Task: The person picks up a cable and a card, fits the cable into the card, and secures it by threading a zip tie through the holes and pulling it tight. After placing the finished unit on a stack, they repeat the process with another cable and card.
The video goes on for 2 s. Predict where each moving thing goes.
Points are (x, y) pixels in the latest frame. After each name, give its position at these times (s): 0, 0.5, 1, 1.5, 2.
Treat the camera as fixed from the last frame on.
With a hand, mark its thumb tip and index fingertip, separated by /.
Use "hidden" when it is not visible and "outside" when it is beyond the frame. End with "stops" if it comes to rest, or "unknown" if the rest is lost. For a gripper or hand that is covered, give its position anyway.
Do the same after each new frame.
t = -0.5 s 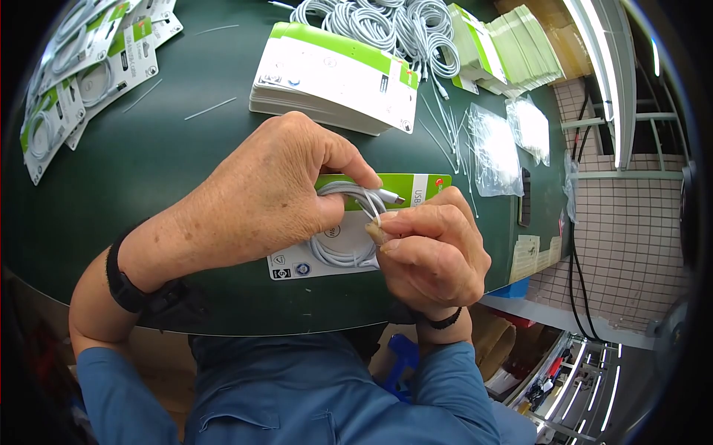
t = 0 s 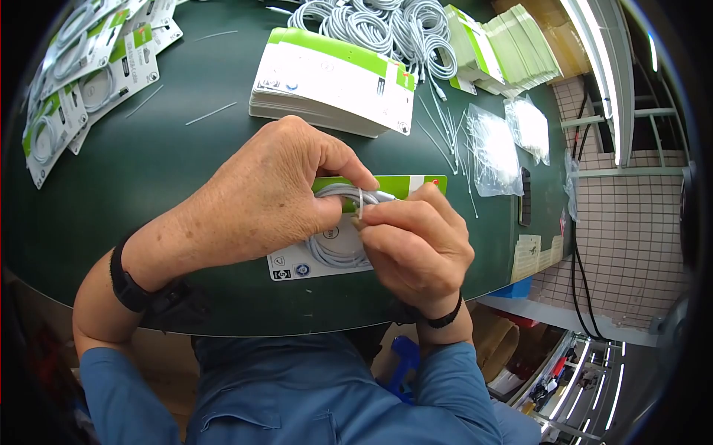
green and white packaging card: (352, 228) (350, 254) (363, 208) (332, 196) (358, 222)
coiled white cable: (343, 225) (351, 245) (308, 208) (306, 205) (358, 249)
left hand: (330, 204)/(364, 186) (330, 204)/(349, 194) (310, 162)/(326, 145) (313, 177)/(322, 158) (361, 239)/(389, 207)
right hand: (363, 227)/(372, 238) (387, 230)/(397, 228) (386, 214)/(402, 192) (338, 181)/(352, 166) (357, 161)/(354, 166)

